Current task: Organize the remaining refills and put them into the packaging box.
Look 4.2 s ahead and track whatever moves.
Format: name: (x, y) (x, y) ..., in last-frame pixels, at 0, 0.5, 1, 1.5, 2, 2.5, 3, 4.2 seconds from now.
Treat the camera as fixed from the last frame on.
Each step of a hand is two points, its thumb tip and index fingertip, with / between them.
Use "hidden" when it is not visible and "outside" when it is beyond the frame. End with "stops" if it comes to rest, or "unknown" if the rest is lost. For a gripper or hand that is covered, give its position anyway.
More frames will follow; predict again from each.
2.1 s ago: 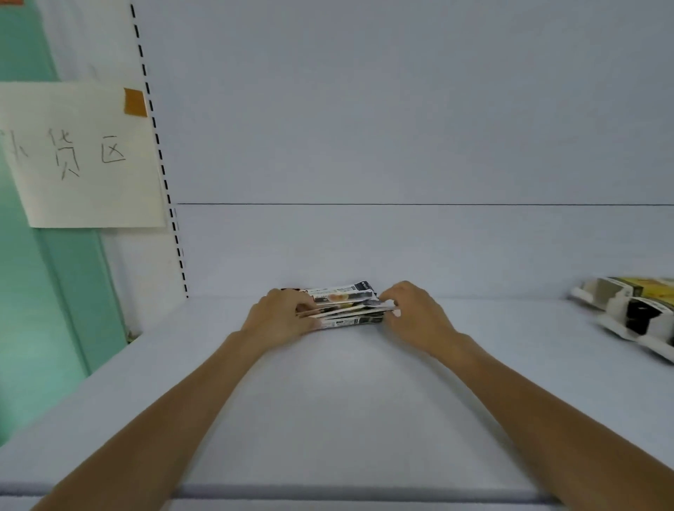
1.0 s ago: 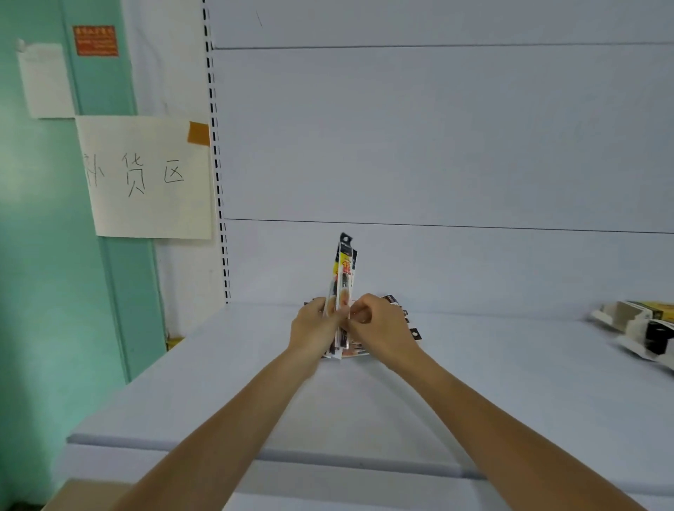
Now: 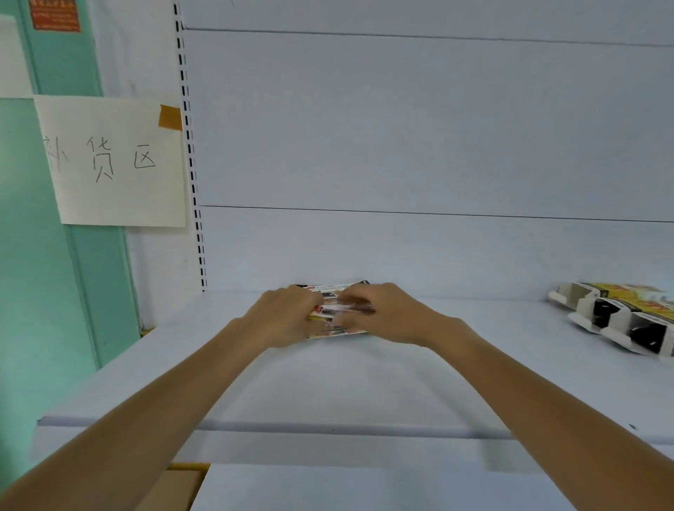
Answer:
bunch of packaged pen refills: (335, 310) (383, 305) (553, 309) (616, 324) (619, 325) (638, 327) (636, 331) (640, 327)
left hand: (326, 314)/(317, 309) (366, 317)/(359, 314) (572, 316)/(542, 316) (634, 326)/(594, 330) (629, 328)/(597, 337) (636, 319)/(603, 331) (620, 300)/(607, 310) (645, 334)/(627, 319)
right hand: (335, 312)/(335, 309) (437, 254)/(408, 271) (580, 259)/(573, 286) outside outside outside outside outside

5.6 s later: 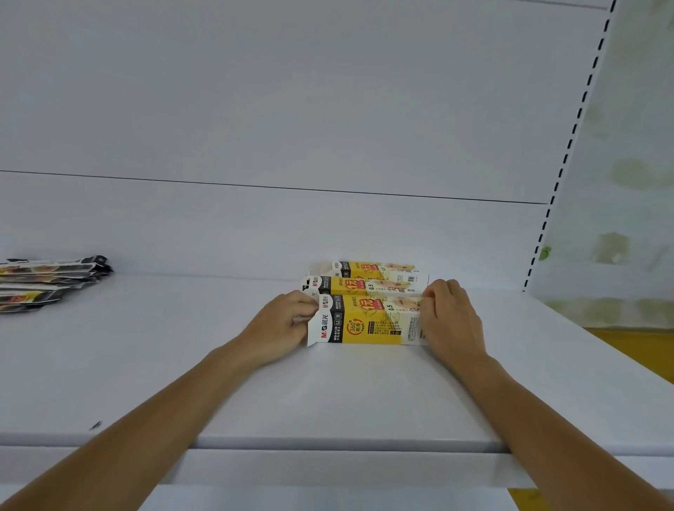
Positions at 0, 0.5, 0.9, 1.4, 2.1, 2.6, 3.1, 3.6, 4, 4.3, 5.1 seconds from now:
bunch of packaged pen refills: hidden hidden hidden hidden outside outside outside outside outside outside (134, 282)
left hand: (306, 318)/(331, 318) (257, 314)/(285, 305) outside outside outside outside outside outside outside outside (142, 284)/(126, 292)
right hand: (431, 294)/(427, 301) (392, 280)/(386, 255) outside outside (58, 284)/(74, 261) (52, 285)/(57, 276) outside outside outside outside (236, 253)/(255, 242)

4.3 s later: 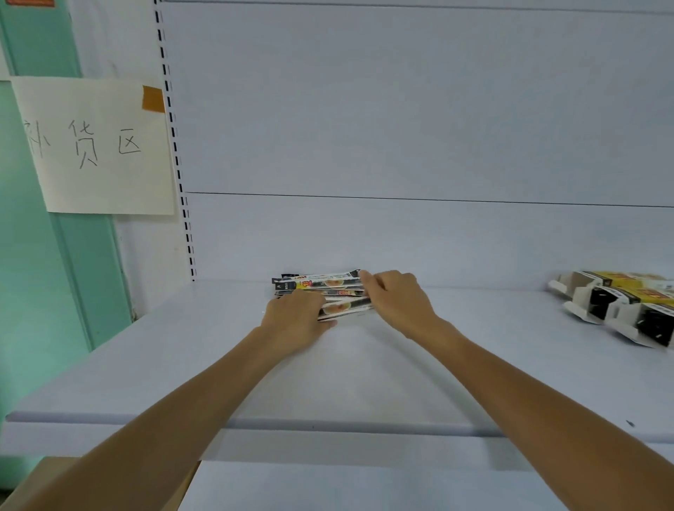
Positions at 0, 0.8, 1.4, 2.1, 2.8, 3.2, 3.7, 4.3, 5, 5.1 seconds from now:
bunch of packaged pen refills: (334, 309) (502, 295) (625, 317) (643, 316) (623, 321) (640, 312) (648, 313) hidden hidden hidden
left hand: (335, 311)/(321, 302) (521, 297)/(484, 304) (614, 306)/(589, 318) (656, 311)/(620, 328) (597, 321)/(604, 325) (643, 321)/(657, 319) (658, 319)/(658, 315) (658, 320)/outside outside outside
right hand: (361, 267)/(372, 299) (603, 267)/(592, 256) outside outside outside outside outside outside outside outside

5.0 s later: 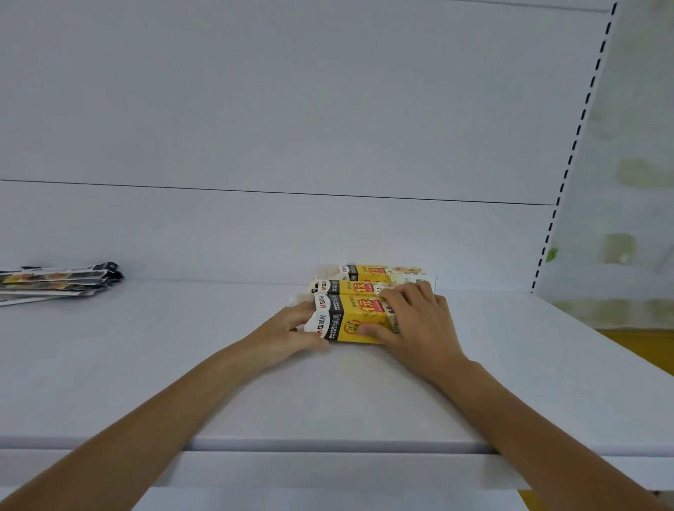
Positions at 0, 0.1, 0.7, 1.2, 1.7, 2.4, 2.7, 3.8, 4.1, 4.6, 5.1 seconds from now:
bunch of packaged pen refills: hidden hidden hidden hidden hidden hidden hidden hidden (15, 294) outside outside
left hand: (329, 344)/(346, 319) (334, 343)/(349, 319) (319, 323)/(311, 302) (320, 322)/(314, 298) (343, 321)/(329, 291) (248, 315)/(251, 299) (88, 323)/(96, 307) outside outside outside outside
right hand: (354, 323)/(378, 301) (351, 321)/(381, 306) (362, 331)/(382, 299) (362, 328)/(387, 306) (358, 325)/(387, 310) (332, 304)/(344, 283) (155, 281)/(157, 236) (41, 288)/(49, 279) (45, 287)/(48, 275) (48, 281)/(47, 279) (27, 260)/(29, 264)

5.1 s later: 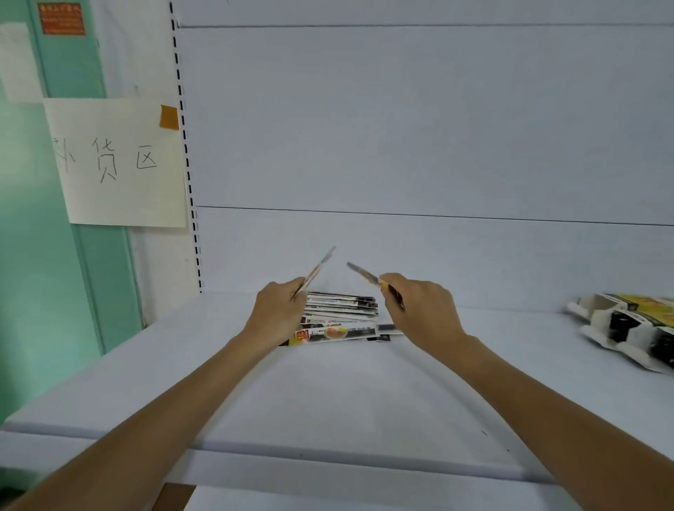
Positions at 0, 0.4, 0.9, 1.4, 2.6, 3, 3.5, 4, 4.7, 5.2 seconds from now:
bunch of packaged pen refills: (311, 278) (357, 301) (361, 301) (383, 329) (612, 323) (611, 337) (650, 340) (655, 343) hidden hidden
left hand: (298, 286)/(312, 293) (354, 306)/(363, 315) (350, 294)/(349, 299) (382, 330)/(377, 321) (607, 327)/(593, 329) (612, 338)/(589, 331) (671, 350)/(639, 333) (625, 343)/(632, 348) (668, 338)/(672, 334) outside
right hand: (389, 288)/(388, 292) (357, 330)/(351, 307) (372, 331)/(355, 321) (403, 330)/(420, 331) outside outside outside outside outside outside

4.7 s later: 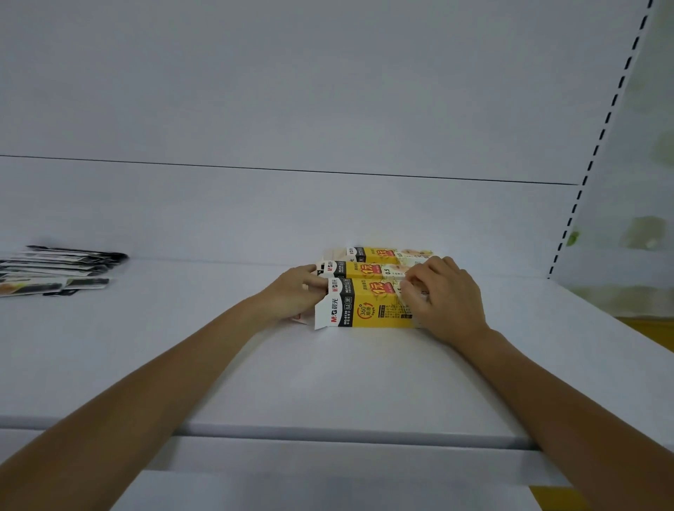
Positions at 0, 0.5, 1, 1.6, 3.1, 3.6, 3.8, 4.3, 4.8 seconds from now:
bunch of packaged pen refills: hidden hidden outside outside outside outside outside (150, 249) (245, 250)
left hand: (332, 286)/(345, 282) (340, 311)/(347, 267) (105, 286)/(116, 257) outside outside outside (23, 265)/(26, 254) (194, 248)/(170, 252) (265, 241)/(242, 259)
right hand: (406, 282)/(411, 286) (370, 242)/(373, 238) (167, 225)/(167, 199) (16, 281)/(21, 275) outside (8, 272)/(17, 267) (10, 276)/(50, 241) (276, 230)/(289, 235) (367, 265)/(374, 250)

